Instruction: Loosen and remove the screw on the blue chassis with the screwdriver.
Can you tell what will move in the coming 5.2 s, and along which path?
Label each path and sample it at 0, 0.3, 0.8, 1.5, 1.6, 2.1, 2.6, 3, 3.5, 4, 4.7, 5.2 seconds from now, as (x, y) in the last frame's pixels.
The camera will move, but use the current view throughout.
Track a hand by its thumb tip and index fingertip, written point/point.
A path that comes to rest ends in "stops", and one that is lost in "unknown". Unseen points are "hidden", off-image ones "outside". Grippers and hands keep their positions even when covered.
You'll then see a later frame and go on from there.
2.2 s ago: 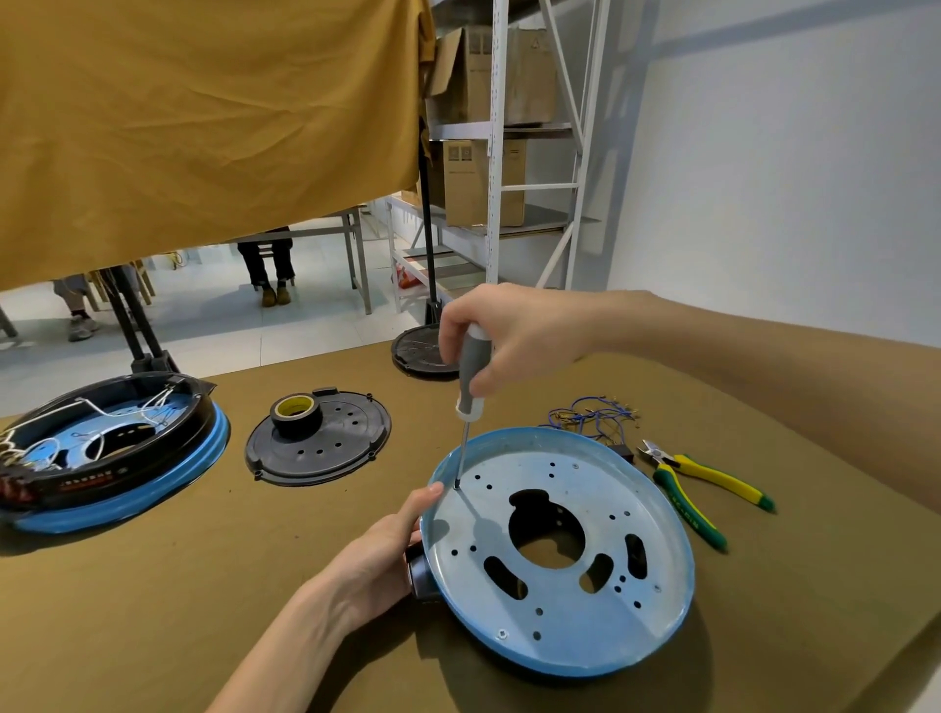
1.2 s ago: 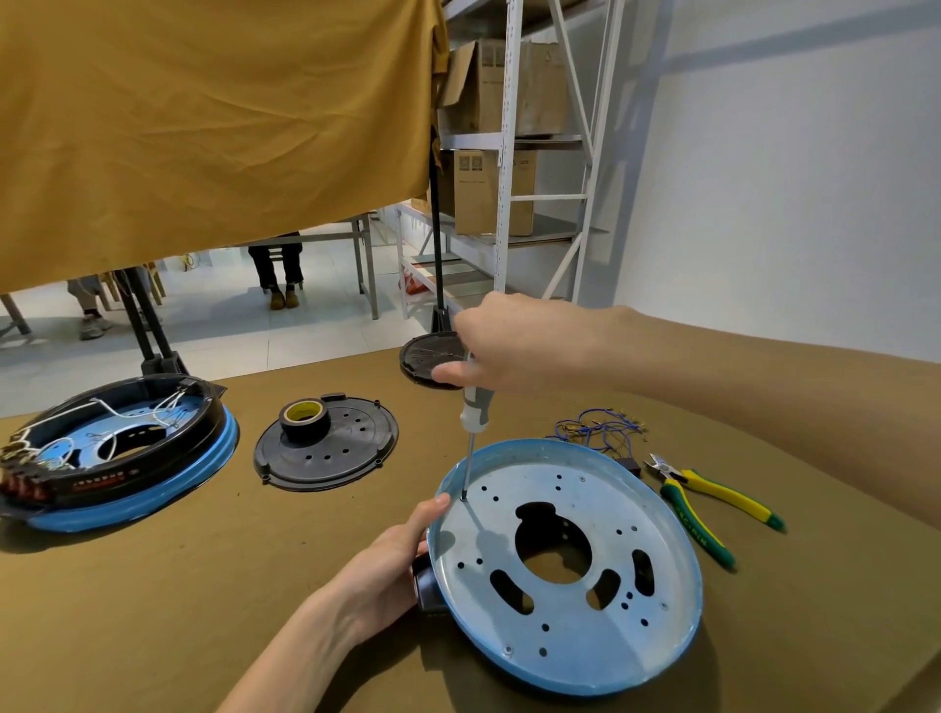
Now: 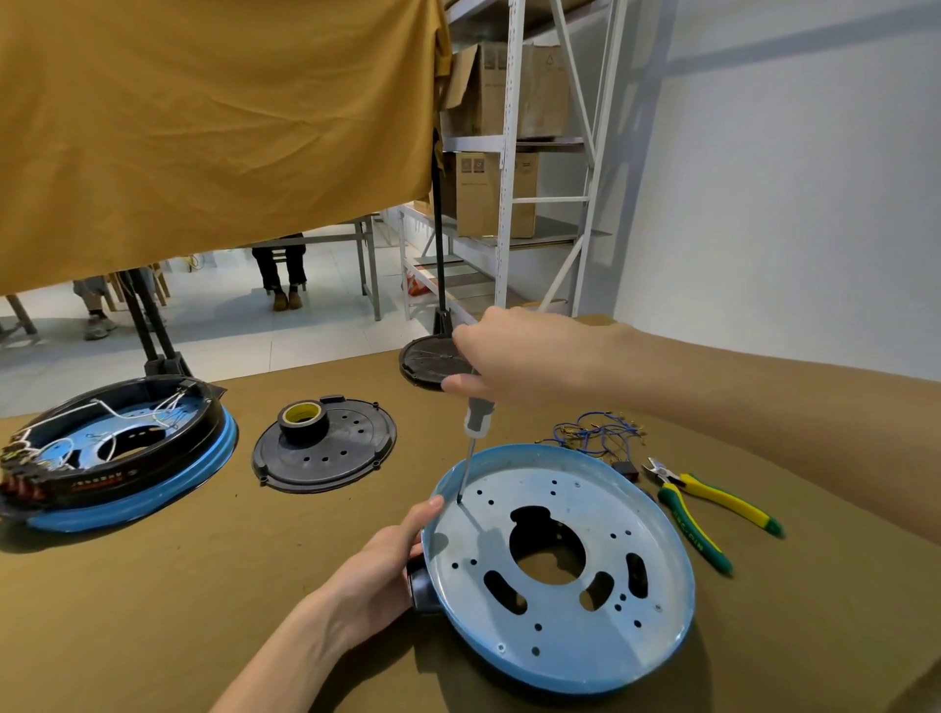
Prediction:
right hand: (440, 379)/(473, 363) (436, 405)/(457, 375) (433, 376)/(478, 356) (430, 391)/(459, 363) (436, 382)/(472, 365) (462, 403)/(446, 385) (456, 422)/(440, 385) (447, 412)/(447, 385) (437, 384)/(480, 368) (444, 395)/(449, 376) (427, 384)/(483, 378) (455, 401)/(441, 388)

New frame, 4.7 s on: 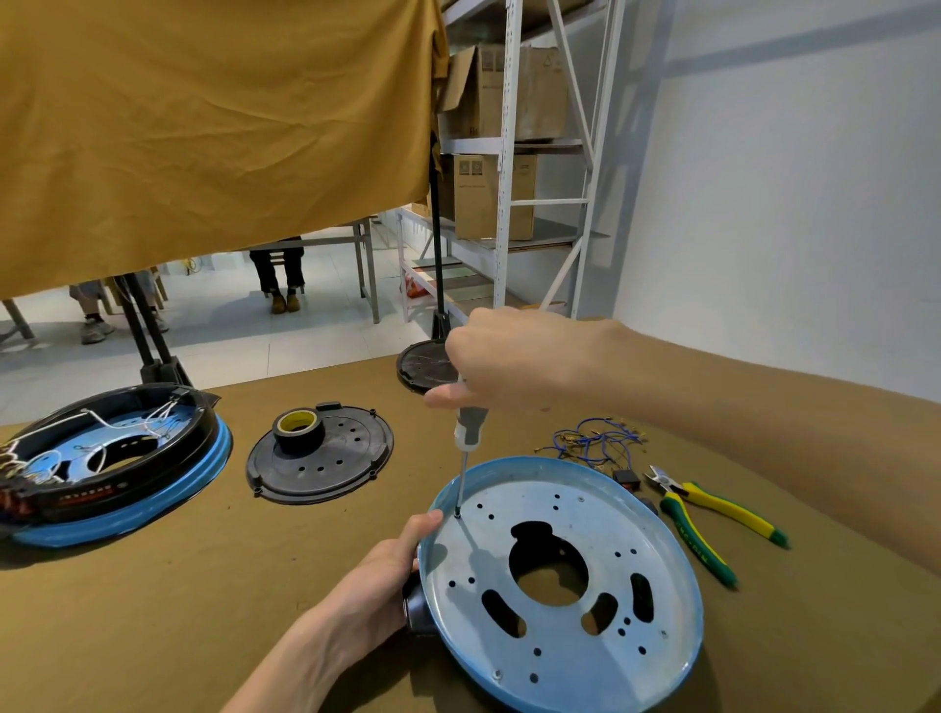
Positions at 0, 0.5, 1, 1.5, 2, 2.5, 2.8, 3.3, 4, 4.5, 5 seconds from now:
grey and white screwdriver: (468, 434) (461, 435) (460, 441) (480, 437) (460, 441) (513, 422) (632, 410) (620, 481) (611, 539) hidden hidden
round blue chassis with black ring: (559, 584) (560, 584) (559, 583) (560, 584) (559, 584) (557, 582) (550, 581) (501, 569) (473, 570) (489, 571) (488, 568)
long silver screw: (457, 515) (457, 514) (457, 514) (459, 516) (457, 516) (458, 513) (456, 513) (415, 505) (393, 498) hidden hidden
left hand: (450, 516)/(468, 560) (451, 515)/(467, 559) (451, 513)/(470, 556) (452, 514)/(470, 558) (452, 514)/(468, 555) (446, 510)/(469, 549) (446, 512)/(463, 557) (401, 513)/(408, 538) (379, 509)/(402, 530) (389, 504)/(409, 533) (391, 510)/(413, 535)
right hand: (423, 395)/(481, 388) (452, 412)/(438, 399) (456, 444)/(445, 415) (445, 401)/(484, 379) (458, 429)/(434, 406) (503, 394)/(516, 389) (637, 415)/(622, 426) (610, 481)/(622, 471) (577, 441)/(578, 451) (386, 490)/(395, 496) (402, 490)/(404, 507)

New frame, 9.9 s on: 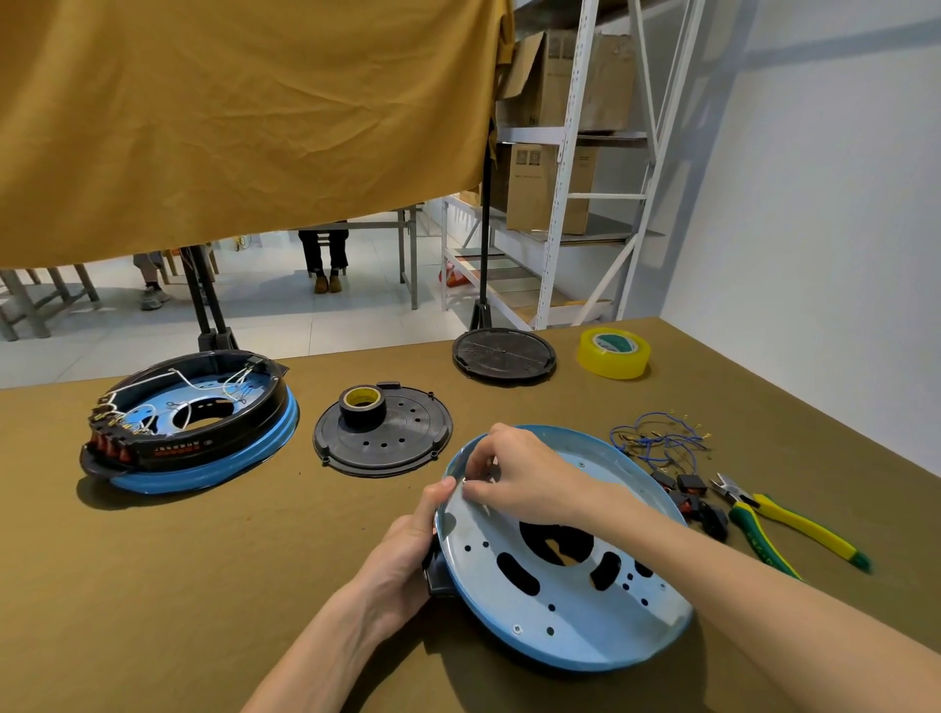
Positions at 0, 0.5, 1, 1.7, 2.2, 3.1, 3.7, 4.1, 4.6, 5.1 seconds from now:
round blue chassis with black ring: (563, 547) (564, 546) (563, 543) (484, 499) (514, 451) (546, 462) (504, 429) (483, 447) (504, 431) (660, 364)
long silver screw: hidden hidden (515, 457) (597, 457) (622, 483) stops
left hand: (467, 483)/(487, 518) (464, 481)/(482, 518) (459, 478)/(482, 512) (387, 460)/(414, 499) (481, 413)/(439, 388) (607, 517)/(618, 464) (528, 528)/(526, 506) (525, 552)/(533, 522) (543, 527)/(543, 512) (605, 515)/(606, 514)
right hand: (461, 478)/(475, 486) (469, 469)/(472, 475) (536, 434)/(531, 440) (606, 457)/(602, 461) (592, 399)/(583, 411) (610, 472)/(593, 450) (531, 520)/(549, 460) (531, 527)/(539, 463) (539, 517)/(558, 458) (690, 380)/(703, 376)

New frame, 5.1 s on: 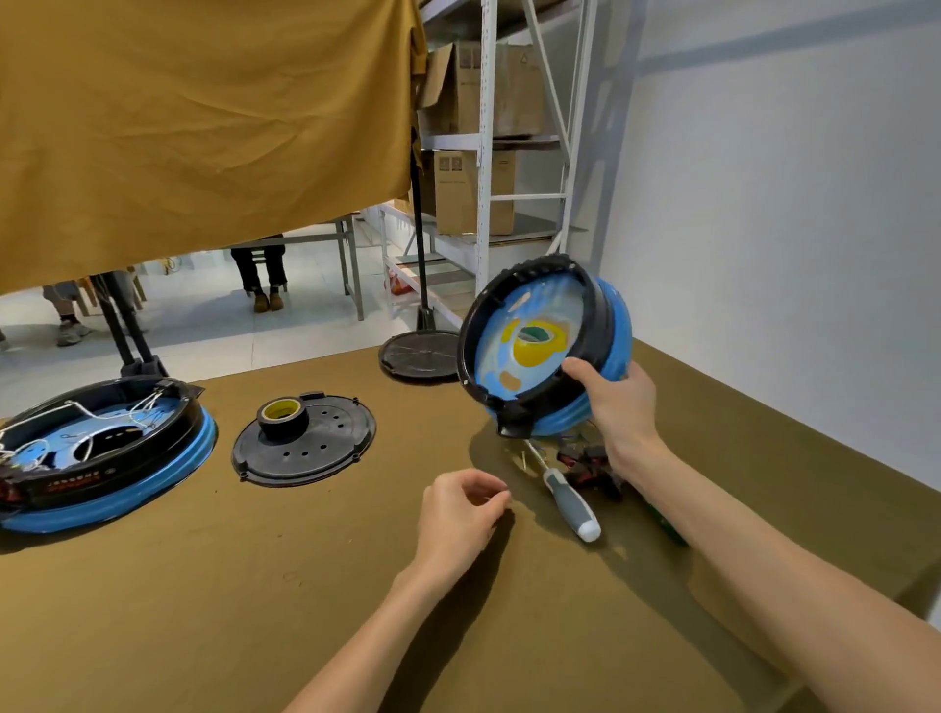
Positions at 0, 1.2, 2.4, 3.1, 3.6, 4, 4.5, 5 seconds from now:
grey and white screwdriver: (559, 487) hidden (554, 408) (455, 466) (451, 471) (455, 455) (550, 378) (526, 439)
round blue chassis with black ring: (543, 347) (430, 430) (427, 457) (427, 470) (443, 462) (451, 456) (382, 421) (424, 486)
left hand: (510, 491)/(510, 490) (375, 459)/(380, 465) (407, 546)/(431, 490) (364, 502)/(334, 495) (355, 488)/(331, 445) (391, 479)/(378, 462) (301, 452)/(315, 458) (332, 498)/(341, 502)
right hand: (565, 359)/(582, 355) (505, 424)/(482, 421) (547, 404)/(546, 411) (452, 469)/(468, 464) (448, 475)/(459, 465) (454, 456)/(468, 454) (547, 372)/(561, 376) (520, 447)/(535, 434)

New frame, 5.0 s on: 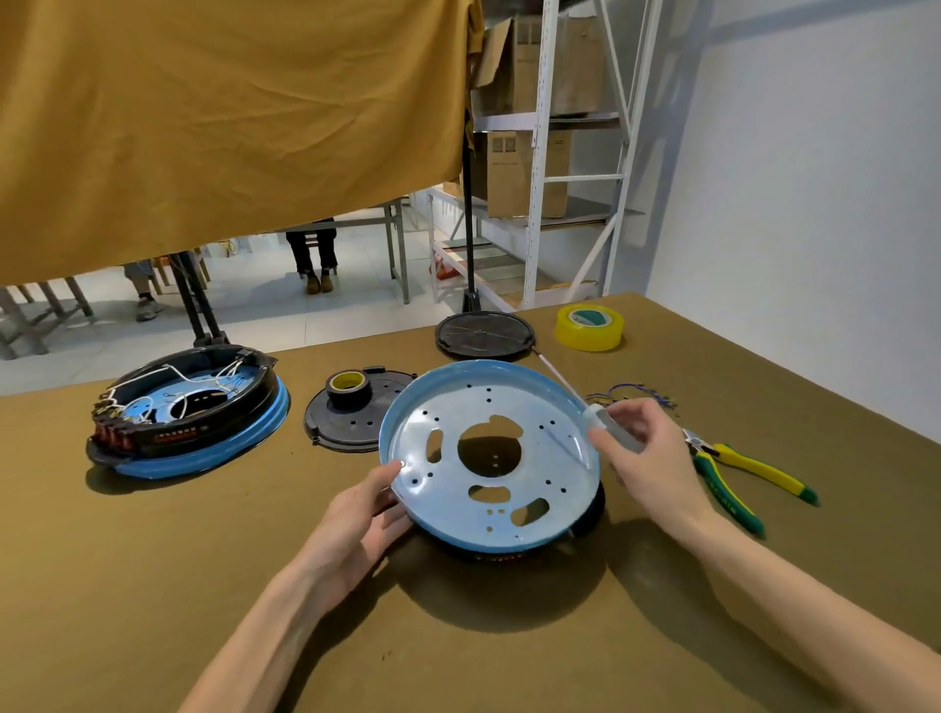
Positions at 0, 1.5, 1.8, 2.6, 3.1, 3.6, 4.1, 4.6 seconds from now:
grey and white screwdriver: (595, 416) (437, 370) (430, 370) (425, 381) (431, 382) (437, 382) (426, 384) (427, 383)
round blue chassis with black ring: (490, 457) (504, 481) (504, 482) (514, 481) (513, 482) (516, 488) stops
left hand: (405, 463)/(410, 467) (402, 458)/(417, 470) (402, 460)/(422, 473) (413, 459)/(430, 480) stops
right hand: (587, 425)/(602, 413) (426, 344)/(448, 311) (411, 351)/(436, 310) (395, 339)/(422, 340) (392, 346)/(448, 343) (390, 353)/(443, 336) (380, 347)/(434, 341) (408, 365)/(417, 351)

